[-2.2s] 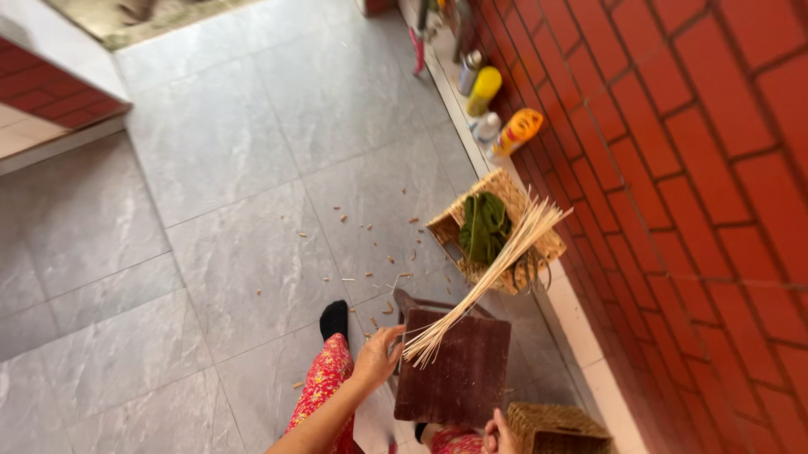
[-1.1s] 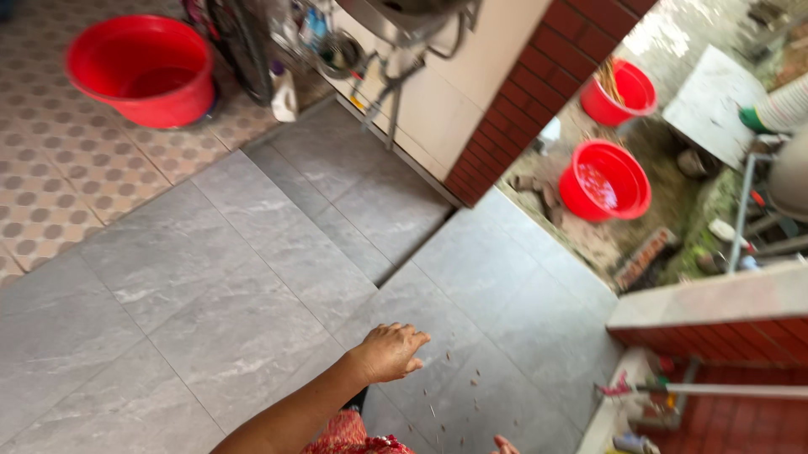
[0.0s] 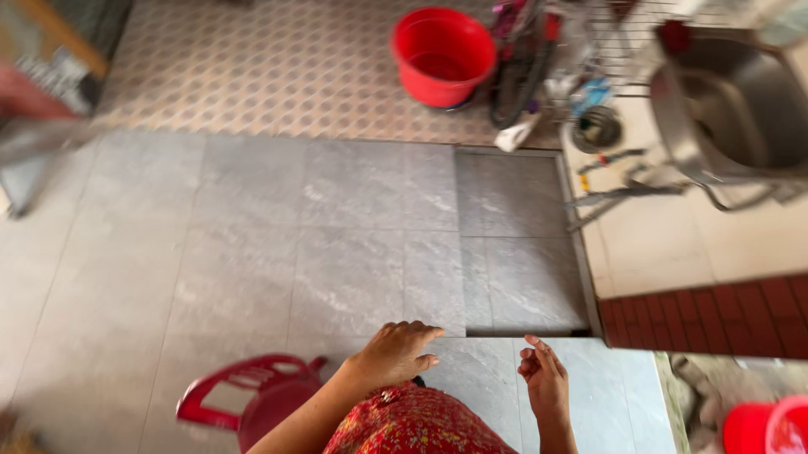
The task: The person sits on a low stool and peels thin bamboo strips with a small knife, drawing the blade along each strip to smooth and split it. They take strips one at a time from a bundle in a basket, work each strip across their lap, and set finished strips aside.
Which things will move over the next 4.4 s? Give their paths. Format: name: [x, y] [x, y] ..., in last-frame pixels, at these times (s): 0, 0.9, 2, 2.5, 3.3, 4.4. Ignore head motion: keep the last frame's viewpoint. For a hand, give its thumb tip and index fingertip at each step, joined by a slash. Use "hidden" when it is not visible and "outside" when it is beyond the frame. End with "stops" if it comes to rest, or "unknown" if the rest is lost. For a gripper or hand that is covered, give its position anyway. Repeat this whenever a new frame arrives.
left hand: [435, 359]/[440, 332] [197, 163]/[199, 151] outside outside outside outside
right hand: [539, 338]/[525, 331] [247, 132]/[245, 139] outside outside outside outside

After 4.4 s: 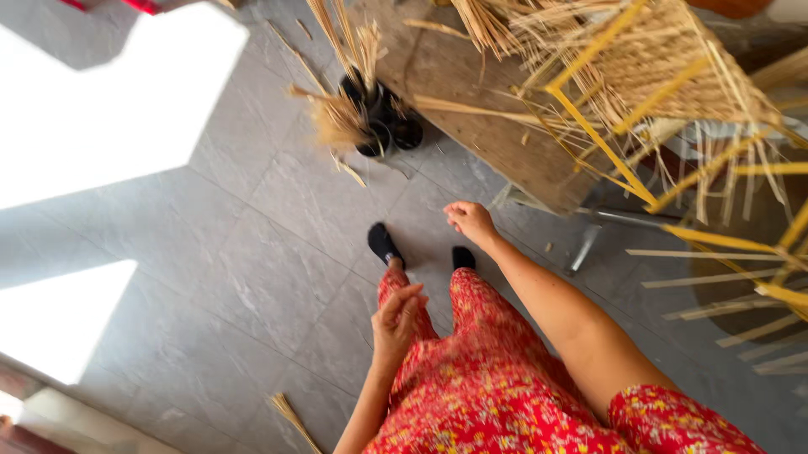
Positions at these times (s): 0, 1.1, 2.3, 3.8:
small black-handled knife: hidden hidden [452, 191] outside
left hand: [416, 293]/[422, 282] [416, 263]/[417, 258] [444, 260]/[445, 253] outside
right hand: [429, 200]/[423, 202] [420, 157]/[423, 155] [447, 183]/[450, 178] outside

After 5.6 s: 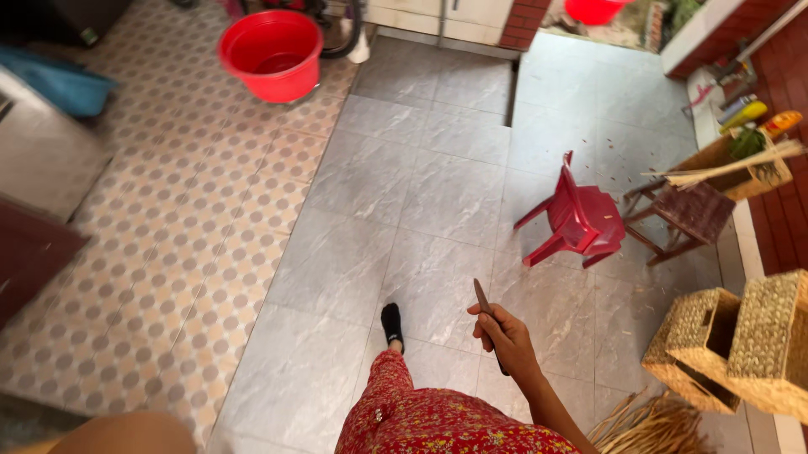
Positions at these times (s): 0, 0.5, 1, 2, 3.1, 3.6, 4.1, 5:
small black-handled knife: [490, 324] [528, 225] [587, 154] hidden hidden [740, 141] [760, 163] [794, 201]
red plastic chair: [578, 221] [578, 221] [578, 221] [576, 243] [579, 242] [621, 229] [618, 235] [612, 244]
right hand: [483, 315]/[472, 312] [525, 214]/[515, 212] [590, 141]/[581, 138] [574, 142]/[591, 157] [637, 151]/[627, 162] [742, 131]/[736, 144] [759, 139]/[747, 153] [779, 190]/[765, 195]

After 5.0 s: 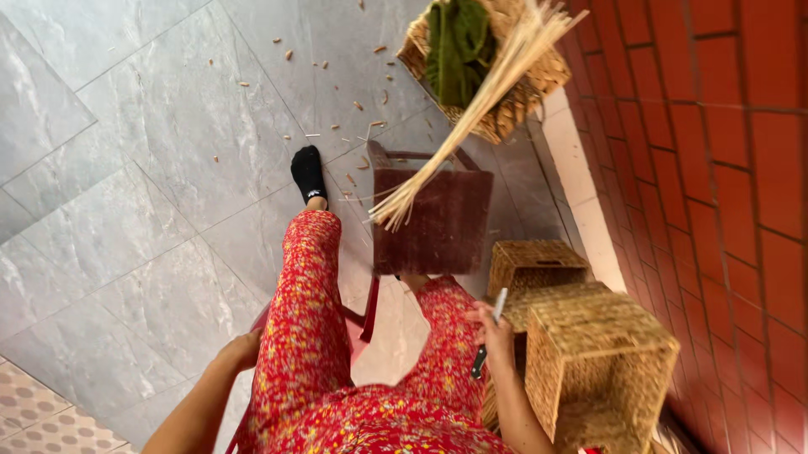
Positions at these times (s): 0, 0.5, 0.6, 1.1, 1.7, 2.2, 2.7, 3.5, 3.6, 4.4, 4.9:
small black-handled knife: [490, 332] [468, 259] [469, 268] [464, 264] [428, 288] [404, 330] [407, 328] [365, 357] [372, 362] [445, 368] [435, 346]
bundle of thin bamboo strips: [473, 116] [473, 116] [473, 116] [473, 116] [473, 116] [457, 129] [425, 130] [336, 240] [315, 238] [431, 194] [401, 248]
single bamboo strip: hidden hidden hidden hidden hidden hidden hidden hidden [348, 330] [512, 314] [491, 281]
red plastic chair: [360, 322] [360, 302] [361, 310] hidden hidden hidden hidden hidden hidden hidden hidden
left hand: [300, 328]/[290, 325] [303, 275]/[292, 267] [302, 275]/[293, 270] [297, 247]/[296, 246] [230, 215]/[230, 201] [412, 241]/[394, 187] [398, 237]/[409, 227] [346, 309]/[364, 305] [332, 300]/[351, 297] [418, 224]/[426, 212] [427, 265]/[434, 247]
right hand: [475, 286]/[464, 282] [462, 214]/[458, 235] [462, 225]/[463, 244] [449, 235]/[452, 247] [417, 244]/[422, 259] [405, 307]/[422, 287] [407, 302]/[409, 286] [340, 339]/[334, 330] [350, 345]/[344, 337] [456, 351]/[450, 343] [436, 327]/[428, 319]

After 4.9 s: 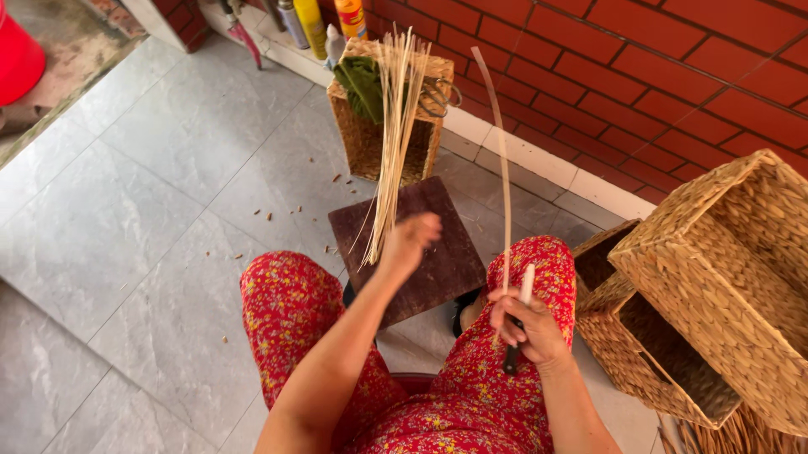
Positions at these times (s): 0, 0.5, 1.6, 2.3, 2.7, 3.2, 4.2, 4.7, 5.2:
small black-handled knife: [519, 320] [483, 358] [455, 368] [548, 336] [442, 409] [495, 373] [445, 407] [473, 404] [476, 379]
single bamboo strip: [505, 189] [396, 213] [458, 318] [437, 355] [460, 321] [448, 349] [472, 320] [467, 295] [457, 330]
left hand: [434, 210]/[434, 199] [359, 302]/[370, 277] [348, 413]/[363, 405] [311, 441]/[326, 436] [345, 420]/[358, 413] [330, 437]/[342, 429] [361, 415]/[357, 399] [368, 414]/[376, 406] [352, 433]/[367, 436]
right hand: [501, 293]/[487, 292] [470, 320]/[447, 315] [440, 349]/[431, 320] [548, 308]/[538, 279] [430, 389]/[410, 354] [489, 350]/[472, 324] [427, 383]/[409, 353] [463, 386]/[445, 332] [466, 355]/[447, 326]

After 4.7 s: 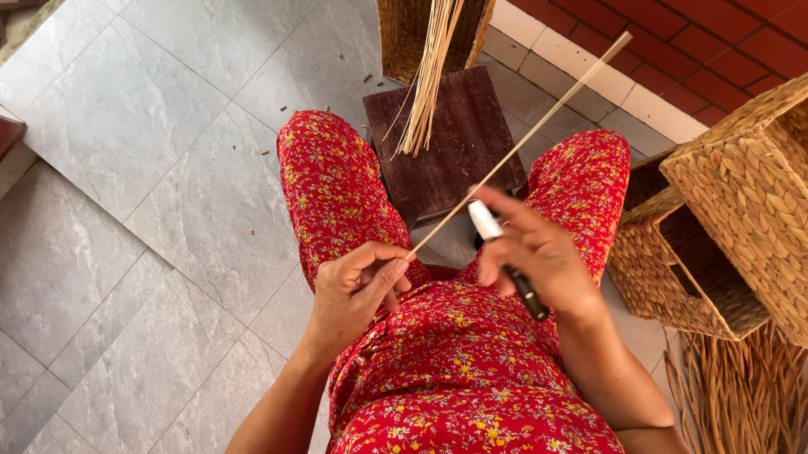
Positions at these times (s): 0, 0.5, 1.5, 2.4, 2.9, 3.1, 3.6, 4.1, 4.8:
small black-handled knife: [508, 260] [511, 241] [478, 260] [478, 259] [479, 257] [484, 254] [506, 254] [468, 273] [489, 260]
single bamboo strip: [515, 149] [499, 188] [502, 136] [505, 131] [495, 125] [507, 124] [462, 122] [507, 126] [502, 164]
left hand: [402, 262]/[410, 258] [385, 277]/[398, 284] [412, 263]/[417, 262] [413, 264]/[416, 261] [408, 265]/[420, 267] [404, 264]/[419, 270] [388, 264]/[400, 270] [413, 253]/[421, 260] [412, 271]/[416, 287]
right hand: [500, 241]/[484, 192] [504, 216]/[486, 190] [472, 232]/[461, 199] [471, 234]/[468, 189] [472, 231]/[463, 198] [478, 233]/[469, 199] [507, 227]/[499, 176] [455, 253]/[434, 225] [476, 244]/[459, 216]

